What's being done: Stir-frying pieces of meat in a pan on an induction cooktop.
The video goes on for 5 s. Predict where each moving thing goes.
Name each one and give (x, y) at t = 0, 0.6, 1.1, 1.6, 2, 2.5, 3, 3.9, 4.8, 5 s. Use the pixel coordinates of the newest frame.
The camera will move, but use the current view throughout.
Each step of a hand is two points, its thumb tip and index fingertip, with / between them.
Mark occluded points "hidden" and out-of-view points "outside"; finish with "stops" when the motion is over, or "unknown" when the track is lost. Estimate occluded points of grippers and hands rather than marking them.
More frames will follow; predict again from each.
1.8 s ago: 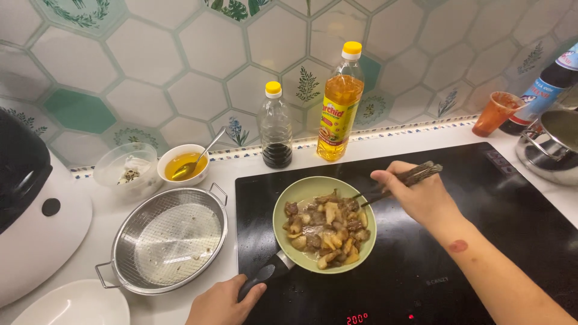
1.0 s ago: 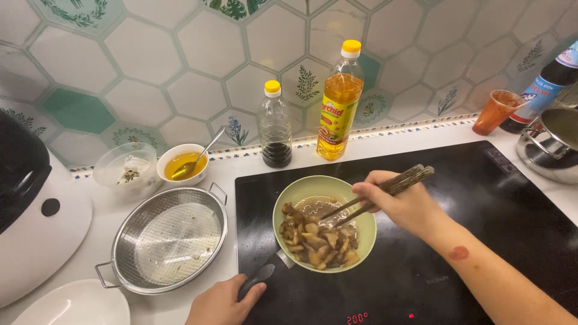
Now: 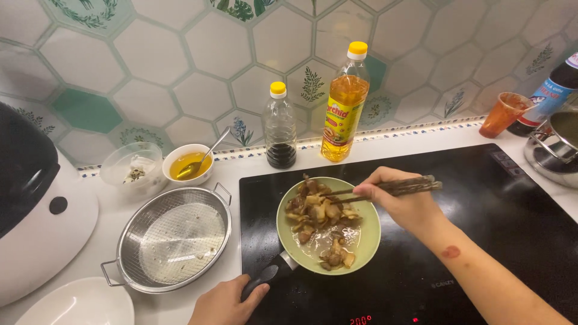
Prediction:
pair of dark wooden chopsticks: (383, 190) (359, 225) (358, 184) (357, 197) (356, 189) (367, 188) (363, 193) (356, 192) (391, 206) (367, 236)
browned meat pieces: (322, 219) (318, 223) (324, 222) (325, 225) (325, 229) (326, 229) (323, 235) (325, 237) (317, 231) (317, 229)
right hand: (358, 191)/(359, 192) (344, 230)/(345, 231) (342, 184)/(345, 187) (341, 197)/(340, 199) (339, 184)/(341, 189) (349, 186)/(348, 190) (344, 188)/(346, 197) (336, 188)/(339, 197) (371, 199)/(372, 212) (351, 234)/(352, 237)

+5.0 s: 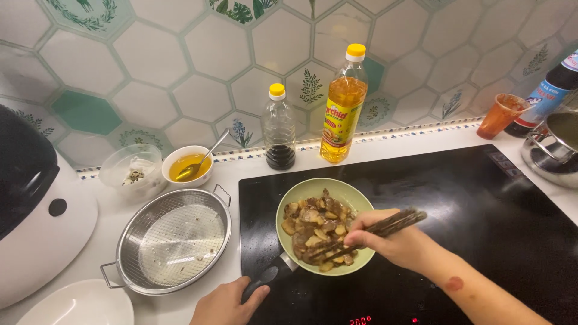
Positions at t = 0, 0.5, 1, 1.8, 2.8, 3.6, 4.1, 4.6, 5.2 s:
pair of dark wooden chopsticks: (367, 237) (374, 196) (371, 216) (365, 196) (341, 209) (382, 204) (378, 184) (370, 228) (354, 224)
right hand: (350, 235)/(352, 238) (353, 196)/(354, 199) (352, 221)/(355, 223) (345, 188)/(344, 199) (322, 206)/(321, 211) (362, 197)/(361, 207) (359, 185)/(358, 188) (349, 226)/(352, 231) (338, 221)/(339, 225)

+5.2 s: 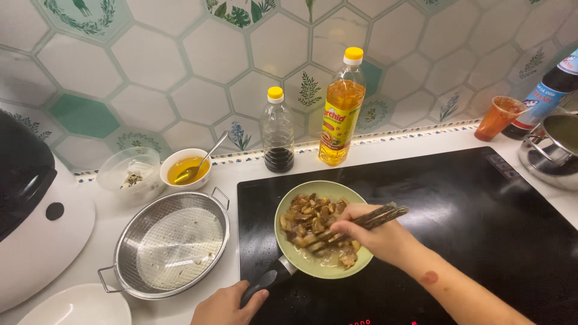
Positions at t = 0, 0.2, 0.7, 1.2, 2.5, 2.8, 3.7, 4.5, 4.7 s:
pair of dark wooden chopsticks: (354, 227) (382, 192) (367, 192) (378, 177) (374, 193) (330, 214) (346, 221) (380, 195) (366, 209)
browned meat pieces: (318, 226) (323, 226) (324, 231) (324, 229) (314, 236) (314, 237) (319, 239) (328, 233) (325, 235)
right hand: (338, 224)/(339, 228) (362, 186)/(359, 192) (345, 188)/(344, 196) (356, 173)/(355, 179) (351, 179)/(354, 198) (318, 205)/(321, 211) (323, 222)/(327, 225) (359, 191)/(362, 197) (346, 204)/(349, 210)

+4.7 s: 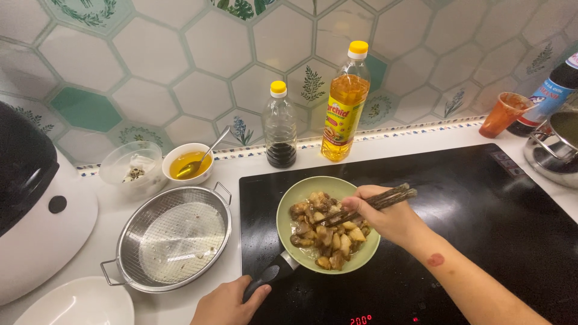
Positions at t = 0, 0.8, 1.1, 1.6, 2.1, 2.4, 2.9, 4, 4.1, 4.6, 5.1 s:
pair of dark wooden chopsticks: (368, 206) (378, 202) (372, 223) (390, 202) (369, 229) (403, 183) (385, 225) (381, 203) (388, 189) (358, 185) (378, 185)
browned meat pieces: (327, 231) (329, 230) (327, 229) (329, 228) (320, 227) (327, 223) (320, 224) (320, 221) (320, 221) (321, 230) (326, 224)
right hand: (348, 200)/(351, 206) (360, 196)/(366, 205) (352, 218)/(353, 224) (370, 193)/(372, 202) (348, 235)/(349, 235) (381, 178)/(378, 184) (367, 216)/(369, 227) (361, 203)/(359, 209) (370, 182)/(368, 189) (340, 179)/(344, 189) (360, 178)/(358, 185)

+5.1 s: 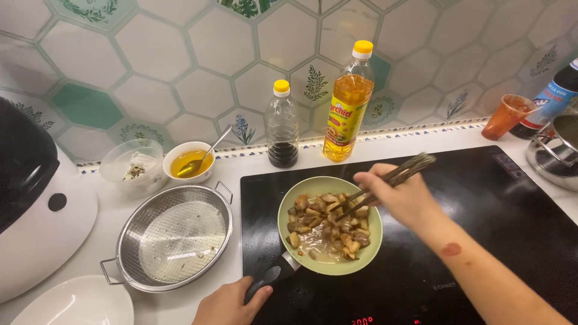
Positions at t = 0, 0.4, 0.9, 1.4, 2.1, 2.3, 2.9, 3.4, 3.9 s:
pair of dark wooden chopsticks: (381, 186) (386, 203) (384, 196) (369, 192) (382, 199) (402, 202) (382, 189) (356, 185) (391, 183)
right hand: (364, 178)/(361, 185) (366, 196)/(367, 206) (366, 193)/(364, 197) (349, 187)/(349, 195) (365, 197)/(365, 201) (383, 198)/(380, 204) (367, 177)/(363, 184) (341, 173)/(338, 181) (377, 172)/(371, 180)

